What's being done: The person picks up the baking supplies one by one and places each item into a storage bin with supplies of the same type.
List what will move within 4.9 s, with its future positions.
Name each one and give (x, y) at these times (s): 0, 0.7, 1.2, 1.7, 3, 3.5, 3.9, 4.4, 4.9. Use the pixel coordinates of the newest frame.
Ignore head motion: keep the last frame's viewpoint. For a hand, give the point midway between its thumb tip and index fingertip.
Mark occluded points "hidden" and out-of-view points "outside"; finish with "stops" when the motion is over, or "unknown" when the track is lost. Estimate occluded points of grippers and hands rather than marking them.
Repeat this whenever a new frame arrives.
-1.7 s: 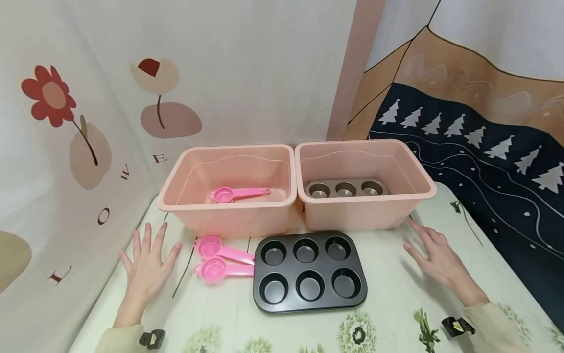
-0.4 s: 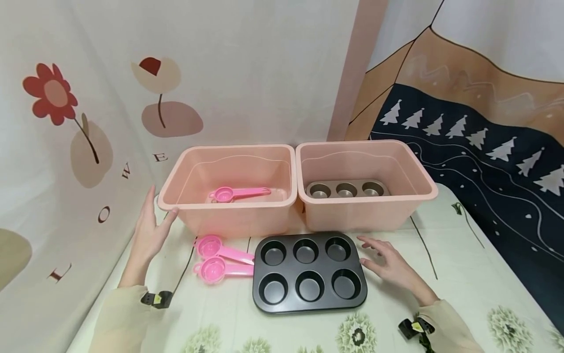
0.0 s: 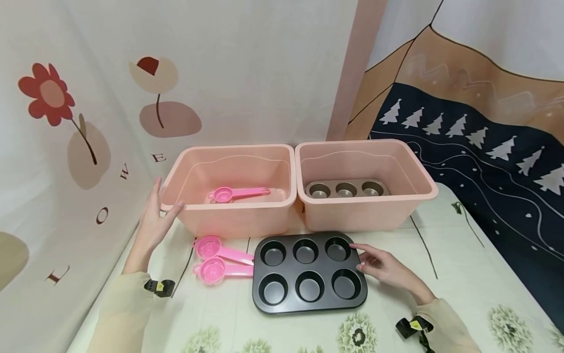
black six-cup muffin pan: (309, 271) (309, 270) (309, 270) (310, 270) (318, 269) (326, 267) (334, 263) (345, 261) (350, 258)
right hand: (347, 257) (342, 261) (342, 261) (343, 255) (356, 249) (367, 249) (378, 246) (394, 245) (400, 241)

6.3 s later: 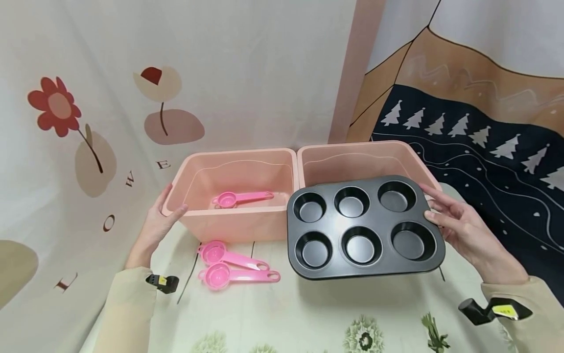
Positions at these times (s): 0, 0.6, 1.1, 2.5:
black six-cup muffin pan: (363, 224) (362, 199) (364, 179) (373, 155)
right hand: (415, 199) (412, 174) (412, 158) (417, 128)

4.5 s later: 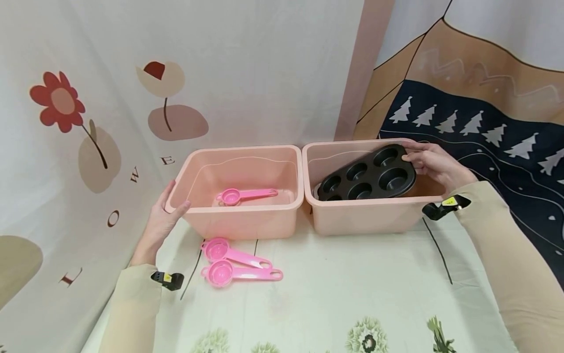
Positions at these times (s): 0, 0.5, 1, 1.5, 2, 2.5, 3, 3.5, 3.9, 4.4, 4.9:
black six-cup muffin pan: (366, 177) (363, 181) (362, 184) (362, 185) (356, 191) stops
left hand: (172, 191) (172, 191) (172, 191) (172, 191) (172, 191) (173, 192) (170, 193) (157, 204) (160, 218) (168, 231) (180, 242)
right hand: (395, 151) (394, 159) (392, 169) (393, 167) (399, 161) (410, 157) (425, 153) (441, 156) (447, 162) (437, 172) (433, 176)

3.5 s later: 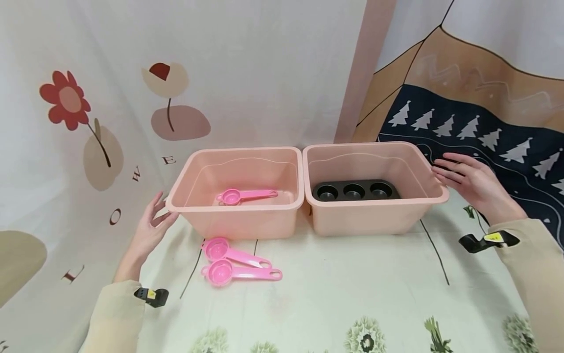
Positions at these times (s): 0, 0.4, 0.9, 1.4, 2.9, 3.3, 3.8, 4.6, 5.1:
pink plastic egg separator: (233, 254) (233, 254) (233, 254) (233, 254) (232, 254) (231, 255) (222, 258) (214, 258) (210, 255)
left hand: (159, 203) (162, 216) (170, 230) (181, 241) (198, 245) (199, 248) (195, 256) (189, 260) (184, 257)
right hand: (439, 158) (444, 165) (434, 174) (430, 178) stops

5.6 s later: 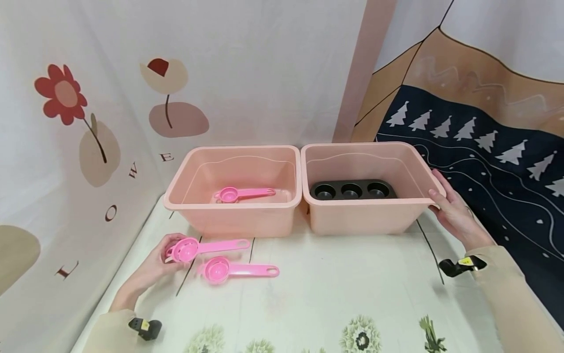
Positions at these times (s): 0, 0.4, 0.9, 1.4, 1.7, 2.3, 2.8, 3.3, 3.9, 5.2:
pink plastic egg separator: (205, 248) (204, 240) (196, 235) (192, 229) (191, 227) (189, 220) (187, 213) (191, 207) (200, 193) (227, 191)
left hand: (178, 251) (177, 244) (168, 238) (163, 232) (161, 231) (158, 224) (155, 217) (160, 209) (168, 195) (199, 187)

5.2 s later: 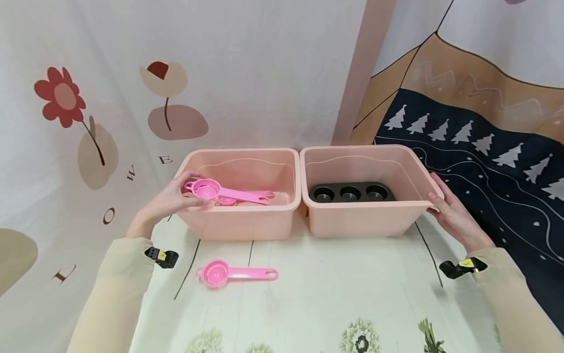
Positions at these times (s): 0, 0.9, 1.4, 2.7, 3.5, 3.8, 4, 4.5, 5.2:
left hand: (198, 189) (205, 185) (207, 190) (187, 185) (167, 190) (159, 192) (153, 194) (144, 204) (142, 219)

